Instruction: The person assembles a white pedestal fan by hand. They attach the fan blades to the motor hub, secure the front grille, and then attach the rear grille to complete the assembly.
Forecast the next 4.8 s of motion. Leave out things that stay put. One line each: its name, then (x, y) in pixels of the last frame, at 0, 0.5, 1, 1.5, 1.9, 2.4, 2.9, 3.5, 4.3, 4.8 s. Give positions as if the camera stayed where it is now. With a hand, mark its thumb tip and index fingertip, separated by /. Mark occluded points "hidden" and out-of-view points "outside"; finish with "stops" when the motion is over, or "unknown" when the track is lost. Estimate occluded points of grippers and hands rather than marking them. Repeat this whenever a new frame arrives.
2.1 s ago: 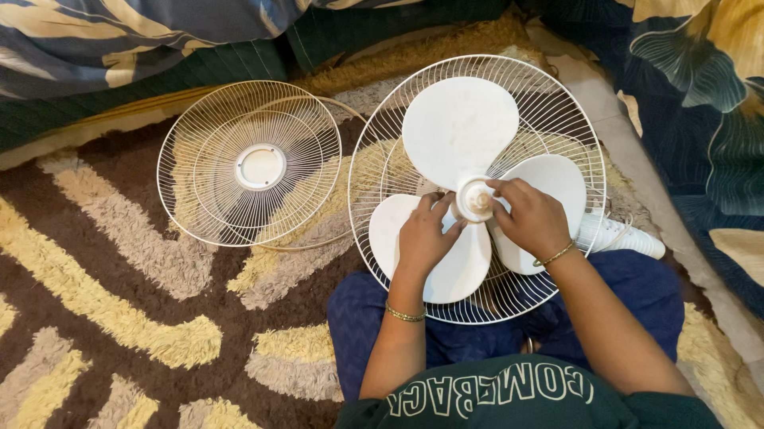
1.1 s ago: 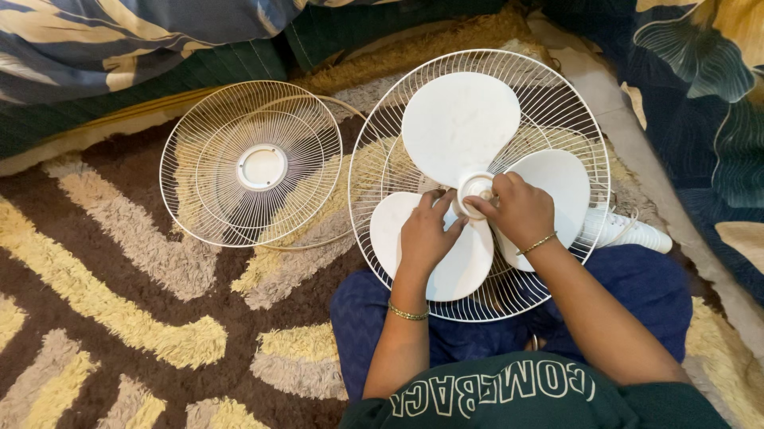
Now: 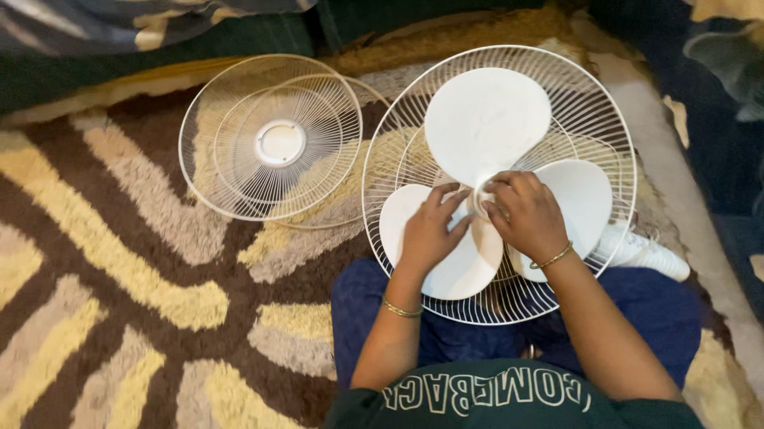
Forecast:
white three-blade fan rotor: (492, 188) (476, 196) (473, 200) (476, 201) (477, 198) (479, 197) (477, 196) (478, 197) (469, 198) (467, 201)
small white blade cap nut: (489, 195) (480, 207) (478, 213) (484, 211) (482, 203) (482, 203) (481, 201) (481, 200) hidden hidden
white fan body with rear wire grille: (499, 185) (480, 185) (473, 190) (477, 189) (479, 185) (479, 183) (481, 183) (480, 184) (461, 195) (464, 192)
left hand: (471, 221)/(467, 193) (326, 214)/(330, 204) (328, 204)/(356, 194) (333, 204)/(354, 190) (344, 207)/(355, 189) (357, 213)/(355, 186) (359, 212)/(354, 185) (355, 213)/(357, 190) (351, 228)/(354, 203) (348, 222)/(351, 203)
right hand: (488, 206)/(489, 192) (487, 223)/(478, 213) (475, 224)/(477, 205) (481, 215)/(486, 196) (471, 217)/(488, 196) (481, 213)/(479, 194) (474, 214)/(483, 190) (474, 216)/(484, 195) (460, 204)/(481, 199) (472, 218)/(463, 210)

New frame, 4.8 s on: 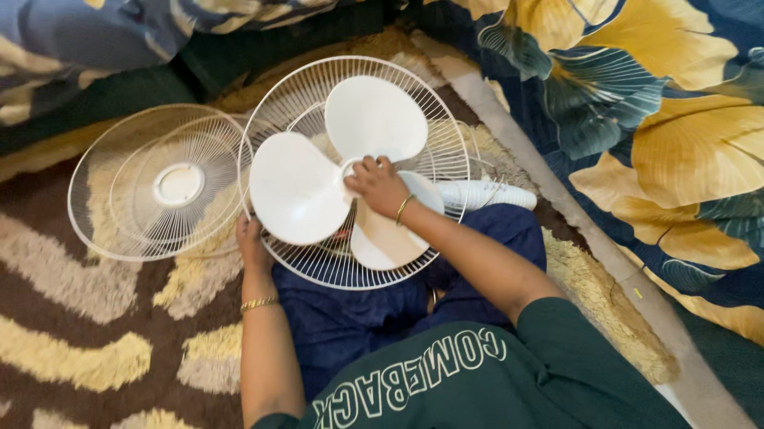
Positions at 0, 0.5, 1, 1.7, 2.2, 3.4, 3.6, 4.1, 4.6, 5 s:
white three-blade fan rotor: (353, 174) (362, 171) (364, 168) (361, 171) (363, 170) (374, 161) (373, 166) (373, 171) (370, 172) (368, 175)
white fan body with rear wire grille: (355, 173) (366, 163) (369, 162) (361, 169) stops
left hand: (259, 216)/(260, 201) (268, 210)/(265, 198) (275, 215)/(266, 199) (274, 231)/(263, 204) (271, 222)/(263, 205) (309, 148)/(286, 133) (368, 175)/(364, 156) (374, 184)/(372, 170) (372, 186)/(364, 167) (374, 192)/(355, 176)
right hand: (361, 187)/(352, 182) (376, 185)/(366, 178) (375, 183)/(367, 173) (372, 191)/(363, 176) (368, 191)/(362, 172) (375, 180)/(369, 166) (392, 172)/(388, 154) (431, 147)/(441, 116) (451, 138)/(453, 137) (453, 158)/(460, 157)

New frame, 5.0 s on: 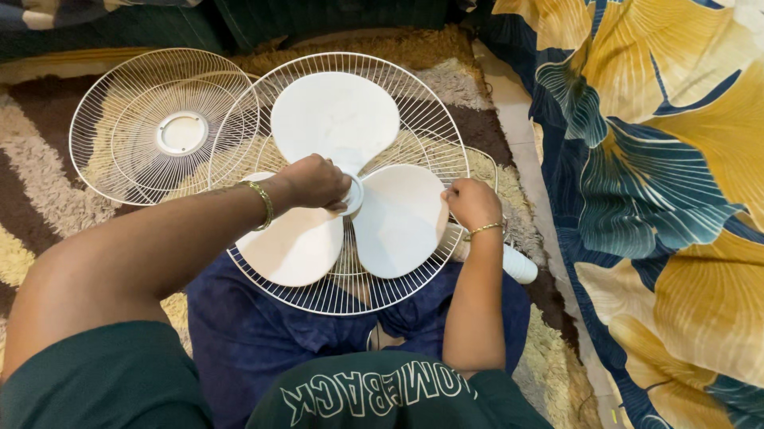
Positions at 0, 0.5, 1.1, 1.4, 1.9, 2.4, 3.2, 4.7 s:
left hand: (344, 207)/(329, 185) (350, 208)/(326, 188) (349, 192)/(332, 187) (339, 201)/(337, 184) (343, 204)/(339, 186) (348, 210)/(329, 194) (345, 211)/(328, 191) (231, 226)/(203, 214)
right hand: (442, 194)/(451, 195) (435, 228)/(441, 235) (374, 272)/(379, 270) (416, 197)/(430, 170) (401, 201)/(403, 189) (407, 193)/(428, 165) (417, 191)/(426, 193) (461, 180)/(459, 180)

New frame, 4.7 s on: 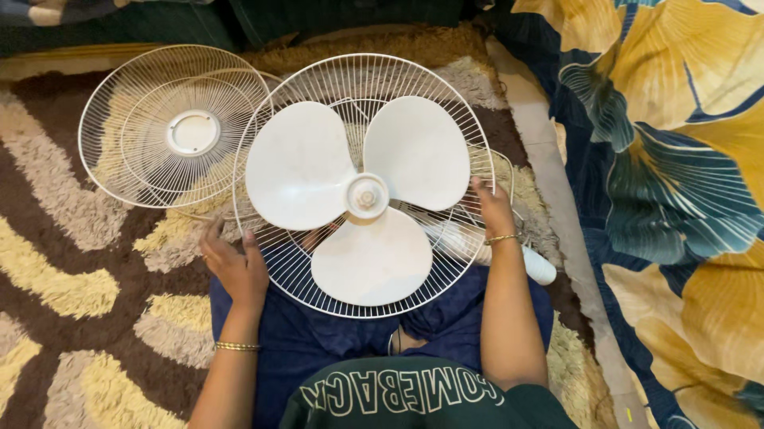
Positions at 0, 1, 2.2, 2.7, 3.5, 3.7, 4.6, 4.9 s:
white three-blade fan rotor: (365, 195) (361, 154) (369, 146) (376, 142) (396, 122) (397, 123) (364, 141) (367, 144)
white fan body with rear wire grille: (364, 186) (361, 158) (366, 141) (369, 136) (385, 124) (386, 125) (355, 143) (356, 145)
left hand: (248, 232)/(219, 221) (236, 155)/(245, 157) (250, 168)/(275, 131) (251, 156)/(278, 121) (271, 148)/(299, 132) (275, 147)/(305, 134) (265, 202)/(248, 155) (266, 204)/(242, 160)
right hand: (476, 179)/(472, 179) (484, 183)/(468, 177) (491, 180)/(472, 153) (502, 174)/(487, 155) (508, 165)/(499, 150) (507, 164)/(494, 152) (473, 175)/(458, 152) (477, 173)/(462, 153)

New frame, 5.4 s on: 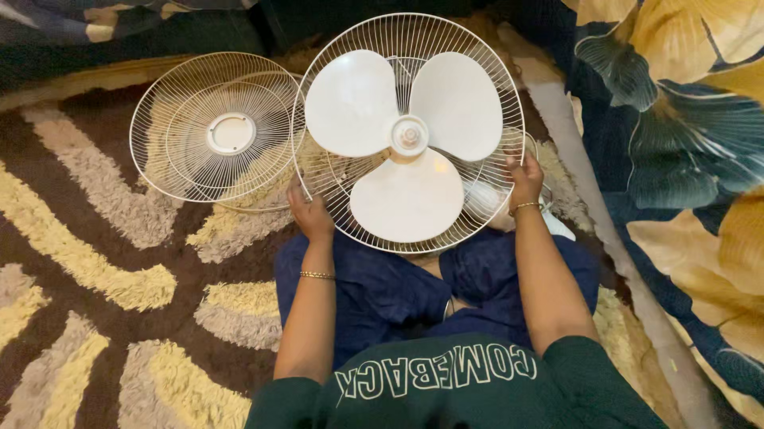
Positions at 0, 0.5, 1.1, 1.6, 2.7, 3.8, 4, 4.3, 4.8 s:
white three-blade fan rotor: (408, 137) (417, 139) (411, 119) (403, 109) (409, 120) (432, 124) (438, 121) stops
white fan body with rear wire grille: (408, 133) (419, 137) (414, 122) (407, 111) (407, 123) (433, 122) stops
left hand: (316, 197)/(300, 173) (342, 193)/(308, 168) (435, 227)/(451, 192) (340, 189)/(332, 150) (301, 78)/(281, 76) (291, 170)/(286, 171) (388, 251)/(390, 244) (481, 278)/(486, 264) (449, 290)/(448, 279)
right hand: (509, 157)/(512, 148) (492, 187)/(497, 178) (489, 184)/(485, 181) (488, 177)/(484, 175) (498, 193)/(496, 187) (513, 187)/(509, 185) (519, 191)/(515, 190) stops

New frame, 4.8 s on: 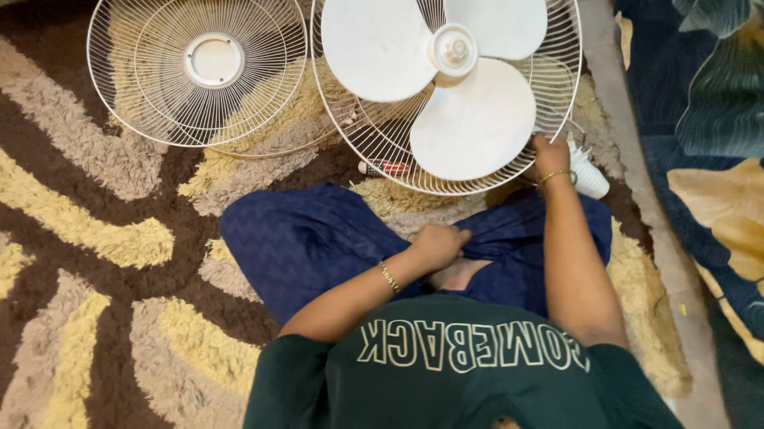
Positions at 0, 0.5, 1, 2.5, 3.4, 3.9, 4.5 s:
white three-blade fan rotor: (451, 54) (463, 58) (448, 66) (435, 77) (437, 59) (447, 59) (485, 41)
white fan body with rear wire grille: (446, 66) (457, 66) (447, 67) (434, 78) (436, 68) (448, 76) (459, 78)
white front wire grille with center disc: (209, 57) (209, 57) (209, 57) (178, 79) outside (487, 58) (498, 62)
left hand: (460, 252)/(459, 241) (429, 228)/(418, 211) (353, 168)/(349, 158) (212, 139)/(206, 144) (86, 86)/(32, 63) (401, 168)/(418, 157) (400, 174)/(419, 159)
right hand: (536, 138)/(533, 145) (542, 138)/(537, 132) (527, 146)/(530, 130) (561, 130)/(556, 130) (582, 132)/(575, 130) (584, 129)/(570, 111) (569, 132)/(574, 124)

